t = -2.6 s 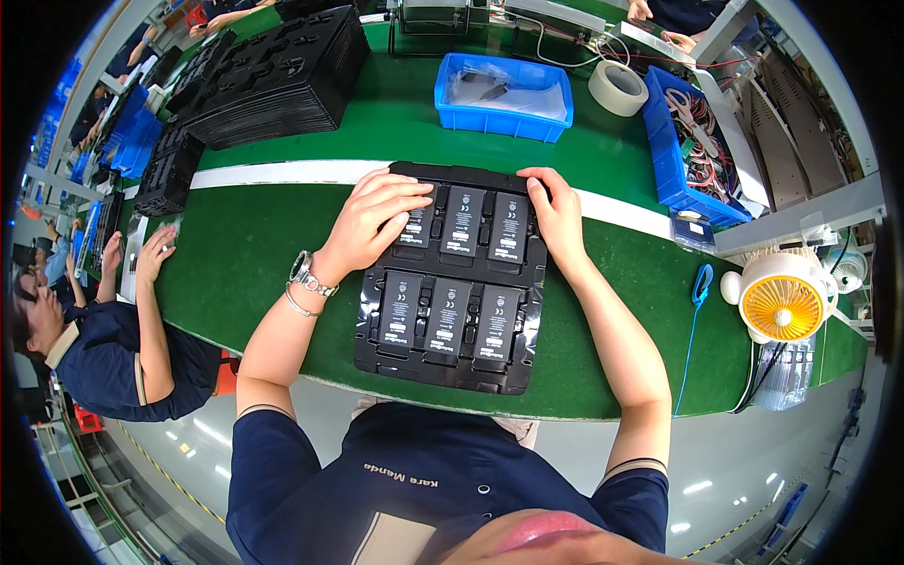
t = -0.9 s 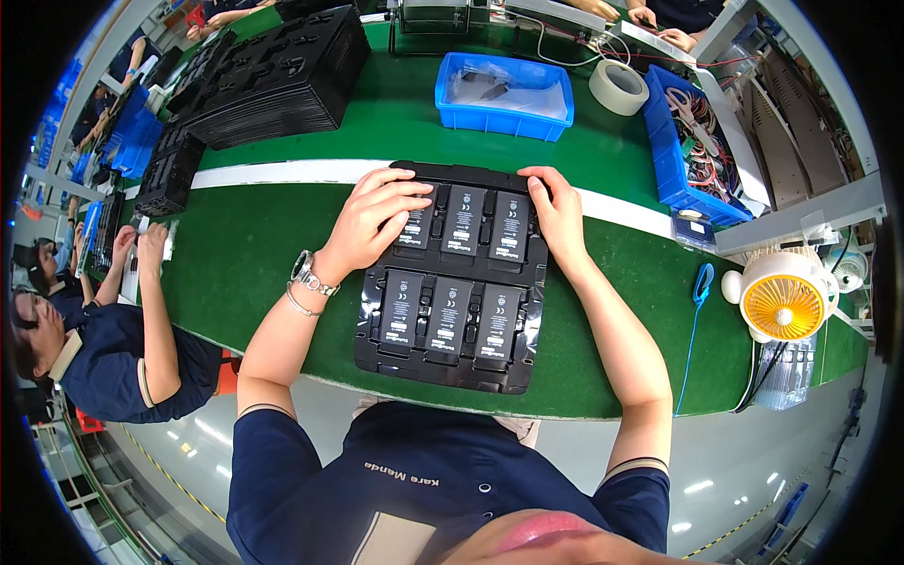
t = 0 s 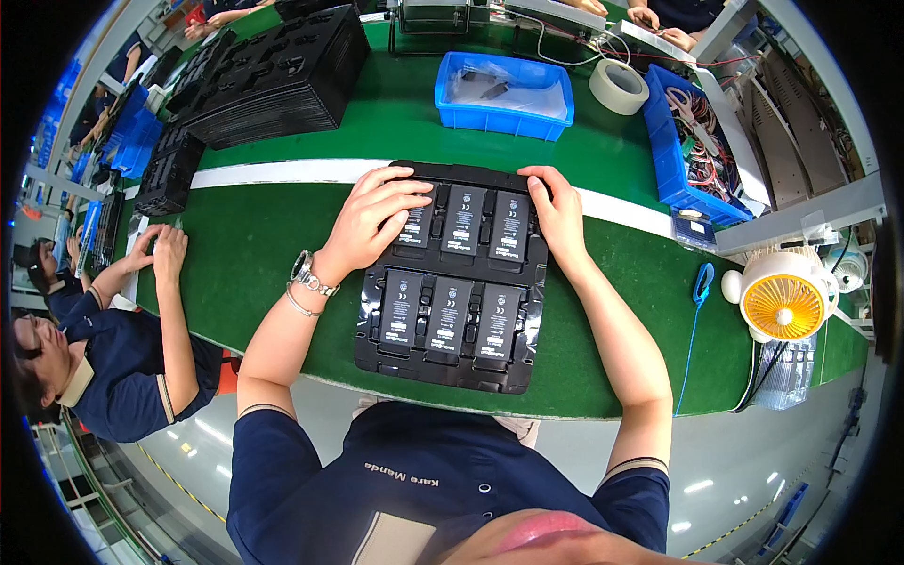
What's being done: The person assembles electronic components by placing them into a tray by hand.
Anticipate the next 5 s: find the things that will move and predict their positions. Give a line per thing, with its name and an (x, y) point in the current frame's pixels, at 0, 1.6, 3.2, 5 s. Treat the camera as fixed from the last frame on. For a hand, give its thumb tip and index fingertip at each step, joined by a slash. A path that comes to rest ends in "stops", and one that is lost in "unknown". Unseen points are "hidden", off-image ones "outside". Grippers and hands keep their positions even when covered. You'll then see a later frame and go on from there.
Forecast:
left hand: (406, 212)/(423, 203) (403, 211)/(418, 183) (414, 219)/(429, 174) (403, 206)/(417, 178)

